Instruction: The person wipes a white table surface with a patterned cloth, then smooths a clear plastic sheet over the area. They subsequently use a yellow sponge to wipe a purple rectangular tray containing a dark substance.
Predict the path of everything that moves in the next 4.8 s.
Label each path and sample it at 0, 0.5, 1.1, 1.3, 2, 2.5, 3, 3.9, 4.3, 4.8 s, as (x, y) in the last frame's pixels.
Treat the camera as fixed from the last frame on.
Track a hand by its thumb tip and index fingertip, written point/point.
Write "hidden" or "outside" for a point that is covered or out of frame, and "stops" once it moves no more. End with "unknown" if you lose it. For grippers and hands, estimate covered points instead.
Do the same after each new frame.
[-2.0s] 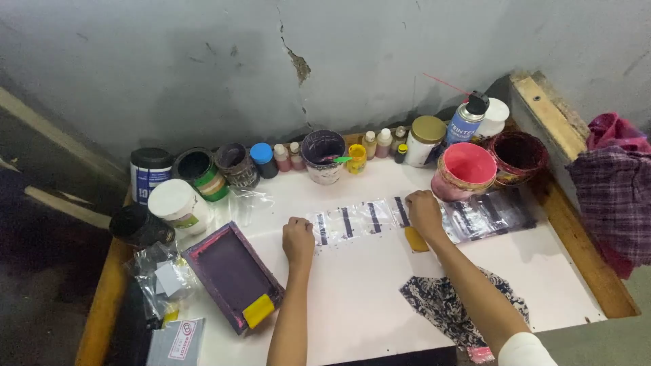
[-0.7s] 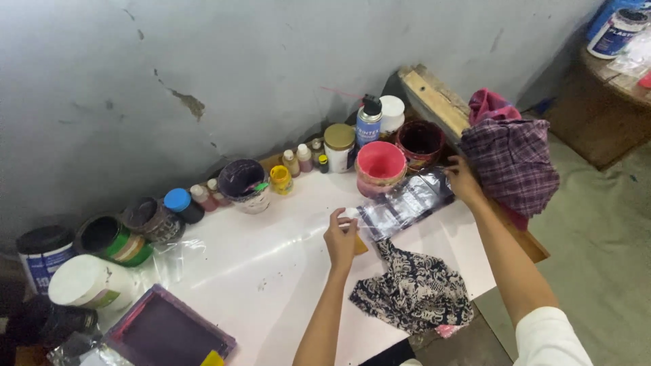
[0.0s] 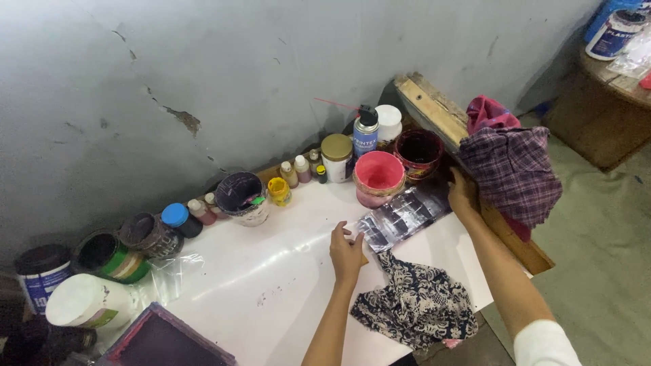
black-and-white patterned cloth: (415, 302) (402, 312) (338, 315) (330, 315) (329, 291) (331, 299) (307, 323) (320, 323) (315, 319) (311, 332)
left hand: (360, 235)/(345, 223) (376, 318)/(370, 319) (304, 308)/(297, 297) (294, 311)/(291, 299) (282, 306)/(282, 296) (272, 311)/(268, 302) (269, 310)/(263, 303) (280, 299)/(272, 296) (275, 324)/(267, 285) (264, 323)/(258, 292)
right hand: (452, 179)/(453, 166) (387, 302)/(377, 287) (301, 287)/(301, 262) (294, 295)/(285, 269) (299, 265)/(306, 243) (314, 272)/(311, 253) (258, 308)/(254, 290) (306, 282)/(300, 281) (312, 282)/(302, 271) (278, 303)/(274, 301)

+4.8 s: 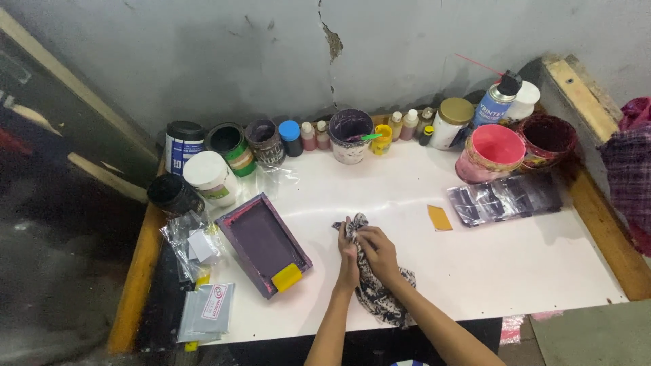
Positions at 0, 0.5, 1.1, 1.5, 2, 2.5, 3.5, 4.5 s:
black-and-white patterned cloth: (374, 274) (372, 278) (373, 285) (401, 238) (375, 268) (406, 262) (406, 256) (358, 257)
left hand: (354, 242)/(344, 221) (344, 261)/(343, 223) (348, 259)/(354, 223) (348, 240)/(347, 219) (348, 239)/(350, 228) (359, 241)/(361, 233) (357, 239)/(357, 229) (341, 237)/(339, 231)
right hand: (359, 236)/(355, 234) (356, 232)/(354, 233) (355, 259)/(353, 243) (410, 205)/(412, 201) (362, 246)/(367, 222) (396, 240)/(411, 219) (412, 231)/(413, 215) (338, 248)/(335, 227)

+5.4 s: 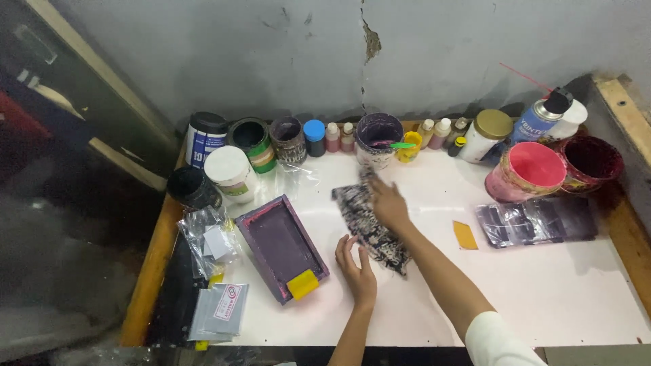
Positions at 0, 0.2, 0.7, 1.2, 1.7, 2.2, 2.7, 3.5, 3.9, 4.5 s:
black-and-white patterned cloth: (370, 220) (369, 229) (392, 225) (422, 243) (425, 210) (405, 292) (418, 311) (433, 279) (429, 251) (403, 244)
left hand: (360, 248)/(358, 239) (364, 247)/(360, 238) (365, 248)/(362, 238) (368, 249)/(368, 240) (369, 248)/(370, 240) (388, 249)/(386, 244) (413, 270)/(400, 279) (363, 248)/(354, 247) (340, 226)/(325, 221) (393, 254)/(381, 231)
right hand: (370, 192)/(367, 180) (371, 211)/(367, 191) (382, 198)/(384, 181) (423, 221)/(446, 206) (424, 185)/(447, 173) (389, 264)/(388, 242) (425, 257)/(428, 282) (495, 259)/(473, 265) (502, 243)/(502, 227) (396, 244)/(395, 224)

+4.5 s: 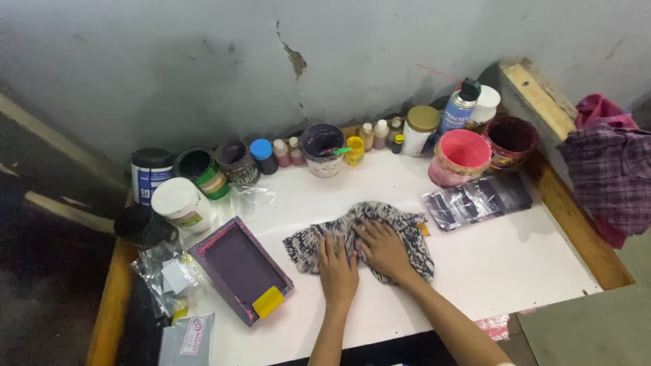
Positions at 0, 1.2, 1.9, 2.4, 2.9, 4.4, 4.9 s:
black-and-white patterned cloth: (362, 242) (368, 266) (366, 265) (372, 269) (371, 272) (380, 275) (377, 262)
left hand: (354, 253)/(340, 234) (333, 258)/(341, 235) (347, 252)/(347, 236) (339, 264)/(332, 235) (352, 253)/(334, 236) (345, 252)/(347, 238) (315, 261)/(335, 229)
right hand: (356, 243)/(353, 224) (347, 256)/(347, 251) (349, 250)/(346, 248) (342, 265)/(340, 257) (350, 245)/(349, 243) (347, 259)/(347, 255) (384, 230)/(395, 236)

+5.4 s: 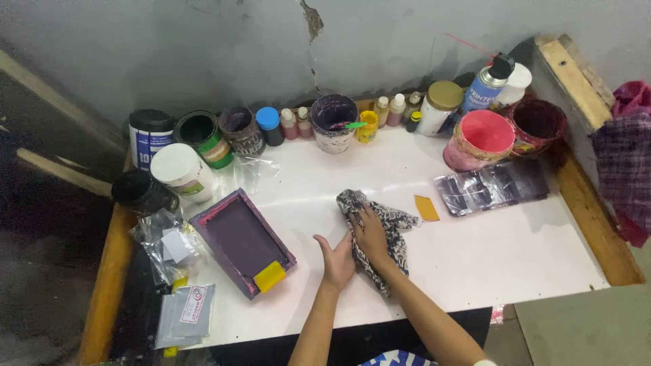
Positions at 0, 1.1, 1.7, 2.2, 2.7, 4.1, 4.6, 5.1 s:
black-and-white patterned cloth: (378, 236) (375, 244) (368, 249) (364, 247) (385, 248) (346, 197) (363, 233) (347, 194)
left hand: (311, 236)/(356, 220) (309, 233)/(364, 221) (304, 233)/(346, 222) (295, 214)/(331, 221) (311, 220)/(329, 211) (333, 227)/(339, 225) (342, 226)/(345, 220) (329, 228)/(326, 218)
right hand: (352, 216)/(353, 209) (352, 237)/(347, 222) (347, 257)/(353, 235) (334, 235)/(336, 220) (375, 236)/(383, 210) (326, 191)/(318, 191) (355, 258)/(338, 220) (333, 200)/(320, 180)

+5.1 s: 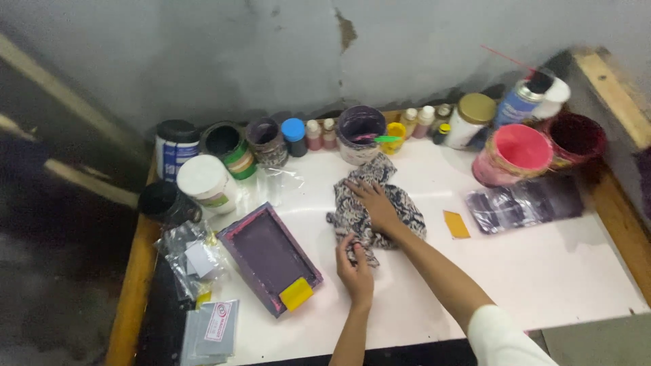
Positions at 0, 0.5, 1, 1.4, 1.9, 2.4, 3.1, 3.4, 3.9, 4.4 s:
black-and-white patterned cloth: (372, 209) (404, 241) (475, 293) (437, 295) (425, 283) (418, 272) (396, 252) (404, 255) (391, 256) (387, 235)
left hand: (355, 246)/(352, 235) (345, 244)/(327, 237) (353, 246)/(343, 235) (350, 247)/(345, 236) (351, 246)/(347, 236) (358, 247)/(354, 235) (362, 244)/(359, 232) (393, 244)/(374, 226) (381, 243)/(361, 229) (376, 242)/(365, 229)
right hand: (356, 214)/(342, 194) (389, 241)/(385, 220) (475, 282)/(483, 259) (412, 295)/(420, 299) (402, 280)/(405, 265) (401, 267)/(407, 241) (386, 266)/(368, 242) (411, 251)/(429, 230) (375, 242)/(367, 219) (359, 201)/(364, 184)

